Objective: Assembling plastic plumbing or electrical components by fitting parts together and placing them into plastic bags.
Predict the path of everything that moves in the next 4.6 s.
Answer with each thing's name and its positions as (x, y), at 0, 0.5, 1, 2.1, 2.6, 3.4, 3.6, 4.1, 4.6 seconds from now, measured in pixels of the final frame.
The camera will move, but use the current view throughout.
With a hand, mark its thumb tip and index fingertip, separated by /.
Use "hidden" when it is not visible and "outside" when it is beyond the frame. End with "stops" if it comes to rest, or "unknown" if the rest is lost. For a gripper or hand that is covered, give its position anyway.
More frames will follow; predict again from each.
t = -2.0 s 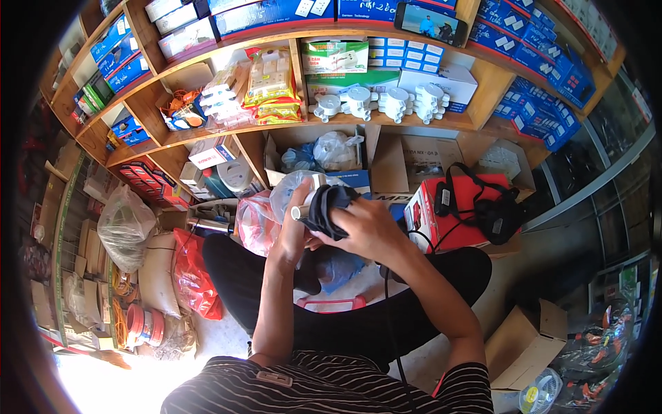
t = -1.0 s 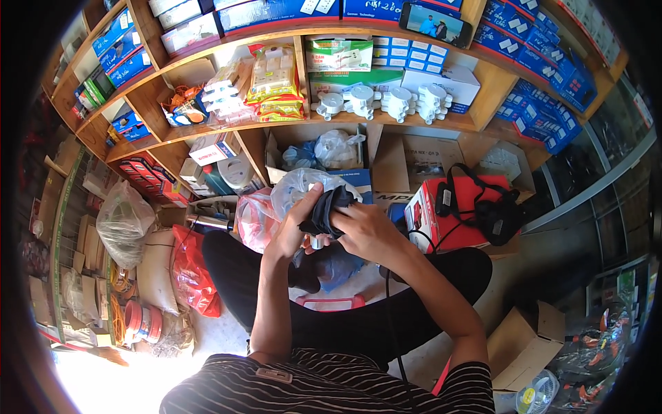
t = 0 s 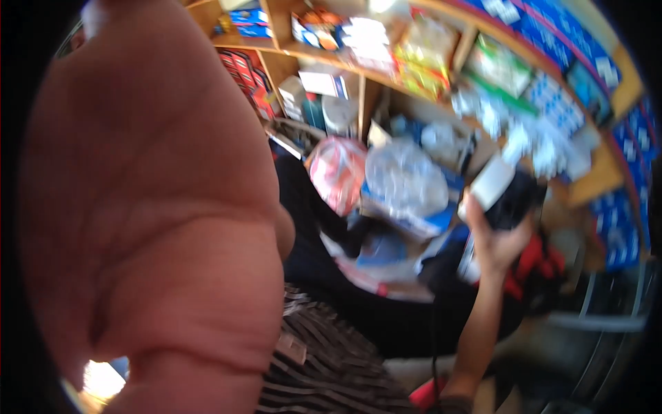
dark cloth: (514, 202) (448, 131) (454, 145) (445, 196) (422, 201) (468, 200) (457, 184) (450, 189) (434, 201)
white round plastic junction box: (489, 184) (422, 127) (434, 138) (436, 187) (413, 187) (422, 193) (423, 187) (422, 177) (412, 194)
right hand: (467, 195)/(489, 179) (409, 141)/(426, 124) (426, 154)/(443, 139) (436, 214)/(442, 194) (417, 227)/(422, 209) (463, 210)/(453, 203) (449, 201)/(449, 192) (423, 206)/(429, 197) (420, 225)/(432, 207)

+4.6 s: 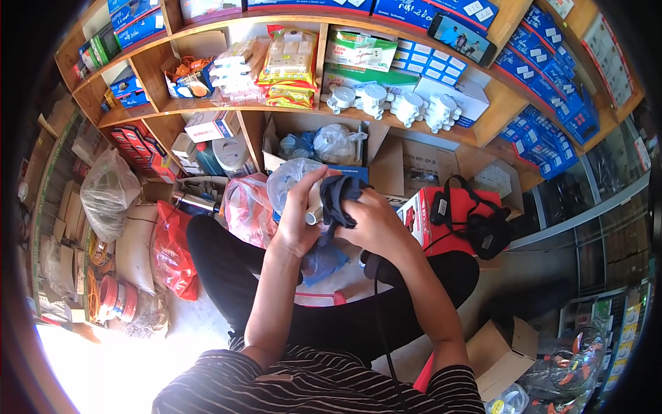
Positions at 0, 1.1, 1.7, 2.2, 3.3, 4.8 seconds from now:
dark cloth: (339, 202) (371, 188) (352, 200) (361, 201) (390, 184) (356, 194)
white round plastic junction box: (316, 204) (341, 187) (331, 206) (323, 194) (334, 197) (331, 205)
left hand: (318, 172)/(338, 171) (340, 200)/(333, 157) (332, 165)/(359, 181) (316, 158)/(348, 170) (324, 177)/(336, 173) (311, 179)/(340, 182)
right hand: (334, 230)/(339, 208) (345, 205)/(349, 196) (345, 238)/(354, 211) (351, 238)/(357, 211) (366, 196)/(378, 178) (341, 198)/(345, 208)

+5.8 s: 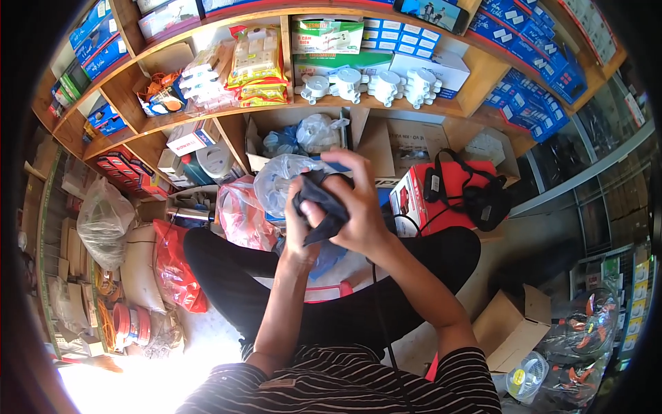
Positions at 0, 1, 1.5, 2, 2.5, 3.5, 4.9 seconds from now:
dark cloth: (322, 204) (336, 186) (321, 186) (322, 181) (320, 181) (330, 190) (304, 184)
white round plastic junction box: (308, 208) (323, 203) (298, 189) (322, 213) (323, 215) (286, 180) hidden
left hand: (296, 179)/(319, 173) (299, 171)/(331, 166) (291, 167)/(312, 163) (309, 181)/(326, 181) (307, 173)/(315, 173) (256, 180)/(296, 160) (299, 179)/(313, 166)
right hand: (311, 204)/(321, 183) (330, 171)/(329, 158) (321, 191)/(318, 161) (318, 189)/(314, 160) (318, 191)/(317, 172) (314, 193)/(319, 195) (306, 205)/(317, 160)

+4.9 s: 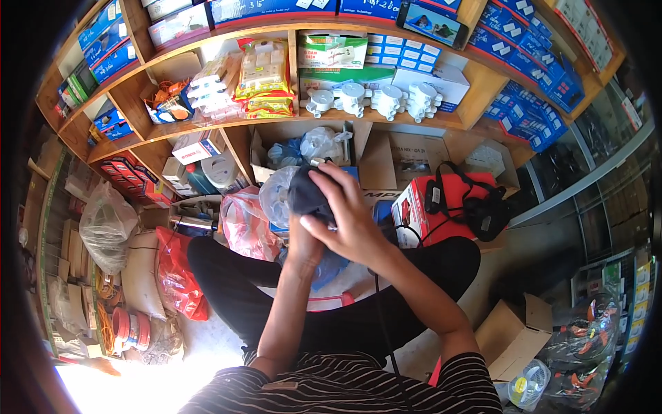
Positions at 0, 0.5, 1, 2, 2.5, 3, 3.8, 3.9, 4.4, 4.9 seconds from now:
dark cloth: (310, 196) (364, 171) (333, 219) (392, 98) (380, 112) (409, 122) (368, 167) (364, 172) (342, 196) (333, 177)
white round plastic junction box: hidden (326, 188) (283, 179) (399, 87) (388, 87) stops
white round plastic junction box: hidden hidden hidden hidden hidden hidden (319, 180) (323, 168) (327, 173) (320, 158)
clear plastic bag of fittings: (281, 195) (281, 195) (281, 195) (312, 191) (307, 202) (306, 202) (309, 203) (313, 197) (335, 206) (324, 170)
left hand: (305, 191)/(318, 179) (327, 191)/(339, 187) (283, 181)/(293, 172) (295, 197)/(297, 192) (311, 214)/(310, 204) (299, 210)/(294, 200) (313, 204)/(306, 187) (319, 204)/(317, 189) (307, 200)/(299, 189) (299, 186)/(309, 192)
right hand: (312, 216)/(323, 173) (355, 174)/(363, 161) (335, 212)/(333, 206) (398, 88)/(405, 96) (381, 94)/(397, 97) (408, 100)/(410, 106) (330, 185)/(324, 172) (337, 177)/(335, 161) (339, 182)/(336, 166) (326, 174)/(334, 158)

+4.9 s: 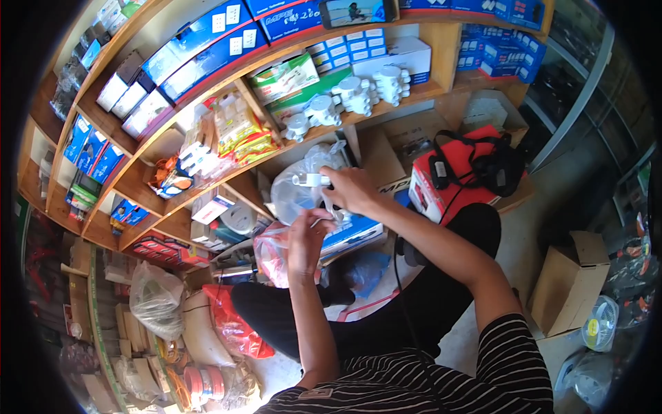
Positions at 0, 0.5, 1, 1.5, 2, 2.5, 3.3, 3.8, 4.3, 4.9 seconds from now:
dark cloth: (329, 193) (323, 195) (316, 197) (308, 201) (320, 185) (298, 203) (324, 194) (322, 208) (313, 239) (328, 213)
white round plastic junction box: (311, 180) (312, 213) (272, 219) (300, 221) (305, 219) (281, 220) (311, 208) (319, 233) (317, 255) (308, 240)
clear plastic bag of fittings: (308, 194) (326, 227) (312, 191) (309, 177) stops
left hand: (299, 213)/(311, 215) (316, 223)/(300, 209) (281, 221)/(288, 227) (283, 219)/(318, 222) (300, 212)/(319, 212) (274, 216)/(291, 205) (313, 209)/(333, 198) (296, 216)/(317, 209) (299, 220)/(315, 233) (283, 217)/(298, 220)
right hand: (322, 192)/(324, 175) (329, 216)/(322, 205) (328, 191)/(333, 182) (298, 211)/(289, 189) (301, 192)/(306, 176) (295, 236)/(288, 188) (307, 193)/(321, 186) (304, 209)/(319, 205) (303, 242)/(314, 233) (311, 231)/(327, 229)

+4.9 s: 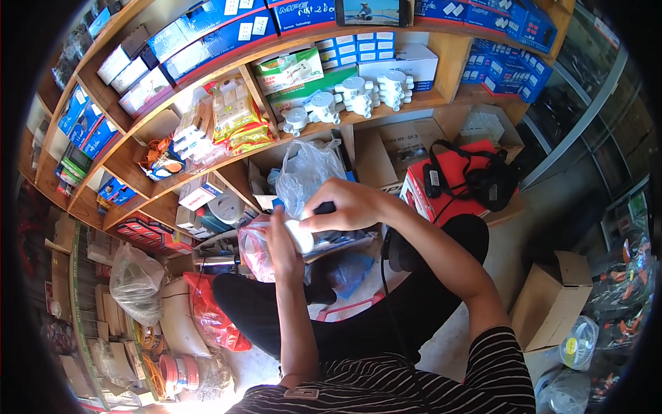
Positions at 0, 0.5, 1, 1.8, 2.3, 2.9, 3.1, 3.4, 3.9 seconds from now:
dark cloth: (324, 210) (293, 220) (268, 219) (338, 149) (320, 183) (295, 203) (303, 193) (334, 182) (293, 188)
white round plastic junction box: (298, 235) (286, 236) (262, 220) (323, 163) (329, 209) (277, 204) (283, 201) (312, 197) (294, 212)
left hand: (275, 210)/(290, 214) (264, 212)/(278, 201) (264, 224)/(270, 206) (305, 154)/(322, 147) (306, 194)/(321, 189) (264, 200)/(279, 188) (265, 200)/(282, 187) (294, 207)/(309, 186) (290, 205)/(301, 183)
right hand: (305, 227)/(321, 226) (288, 233)/(275, 209) (283, 258)/(263, 217) (328, 157)/(321, 131) (310, 185)/(299, 163) (295, 215)/(284, 192) (299, 208)/(293, 188) (329, 163)/(334, 171) (296, 213)/(284, 201)

